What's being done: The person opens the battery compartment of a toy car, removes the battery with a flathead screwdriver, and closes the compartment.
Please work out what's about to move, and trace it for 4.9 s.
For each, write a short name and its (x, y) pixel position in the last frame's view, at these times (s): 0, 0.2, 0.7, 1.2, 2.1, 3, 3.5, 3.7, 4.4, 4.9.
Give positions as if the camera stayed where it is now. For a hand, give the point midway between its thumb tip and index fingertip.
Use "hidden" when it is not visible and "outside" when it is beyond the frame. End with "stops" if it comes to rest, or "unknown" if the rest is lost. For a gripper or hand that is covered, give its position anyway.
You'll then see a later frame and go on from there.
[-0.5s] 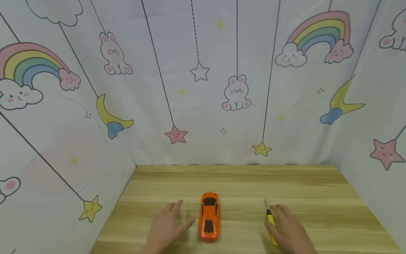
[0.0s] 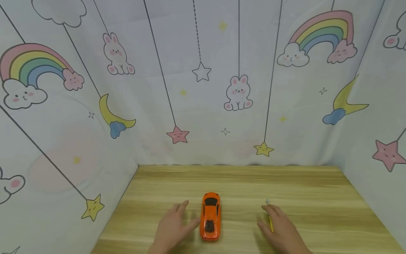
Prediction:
left hand: (191, 208) (193, 208) (197, 208) (201, 210) (207, 211) (211, 212) (210, 212) (209, 213) stops
right hand: (256, 212) (252, 212) (244, 213) (239, 214) (227, 218) (223, 220) (222, 220) (221, 219) (223, 212) (222, 209)

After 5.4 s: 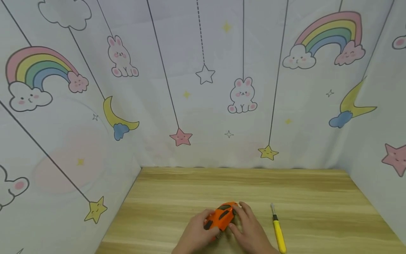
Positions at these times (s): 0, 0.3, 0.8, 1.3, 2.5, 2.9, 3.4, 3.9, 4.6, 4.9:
orange toy car: (221, 217) (222, 218) (223, 217) (225, 219) (226, 220) stops
right hand: (227, 212) (227, 212) (230, 209) (233, 211) (234, 213) (235, 211) (238, 208) (239, 211) (238, 210) (235, 212)

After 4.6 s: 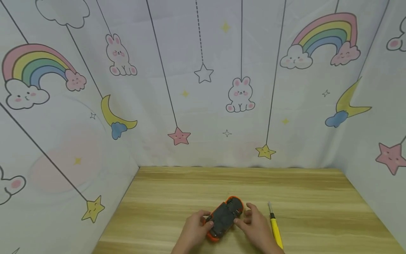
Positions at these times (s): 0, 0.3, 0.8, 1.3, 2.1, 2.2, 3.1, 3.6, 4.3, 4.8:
black battery cover: (225, 217) (226, 217) (228, 216) (229, 216) (229, 218) (230, 218) (229, 218) (228, 218) (228, 216) (235, 213)
left hand: (209, 216) (212, 217) (216, 221) (217, 222) (224, 216) (223, 217) stops
right hand: (236, 209) (233, 211) (230, 212) (230, 214) (230, 216) (230, 216) (228, 216) (228, 217) (228, 208) (236, 205)

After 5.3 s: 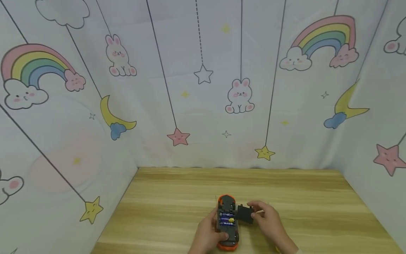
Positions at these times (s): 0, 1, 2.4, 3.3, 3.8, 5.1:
yellow-handled screwdriver: (278, 249) (278, 249) (278, 249) (273, 222) (272, 222) (244, 209)
black battery cover: (245, 214) (249, 226) stops
right hand: (245, 208) (246, 220) (256, 214) (269, 225) (271, 224) (253, 215)

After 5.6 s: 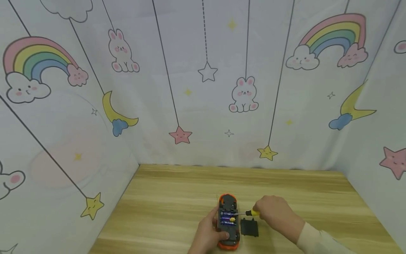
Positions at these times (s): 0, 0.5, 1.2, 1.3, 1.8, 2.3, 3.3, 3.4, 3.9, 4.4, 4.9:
yellow-handled screwdriver: (254, 212) (248, 210) (239, 212) (241, 212) (254, 211) (255, 212) (243, 216) (240, 217) (246, 212) (257, 219) (257, 222)
right hand: (254, 214) (252, 206) (242, 208) (245, 209) (254, 212) (254, 212) (247, 212) (244, 211) (249, 211) (254, 218) (254, 220)

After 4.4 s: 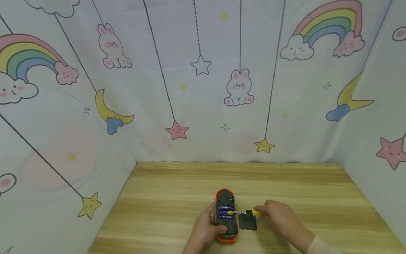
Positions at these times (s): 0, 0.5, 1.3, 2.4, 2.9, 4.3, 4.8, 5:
yellow-handled screwdriver: (254, 212) (255, 216) (250, 212) (244, 212) (255, 216) (270, 220) (286, 215) (292, 215)
blue and yellow battery: (225, 212) (225, 212) (225, 212) (226, 212) (247, 213) (244, 235) stops
right hand: (252, 211) (253, 214) (250, 212) (248, 211) (252, 216) (266, 221) (283, 215) (288, 215)

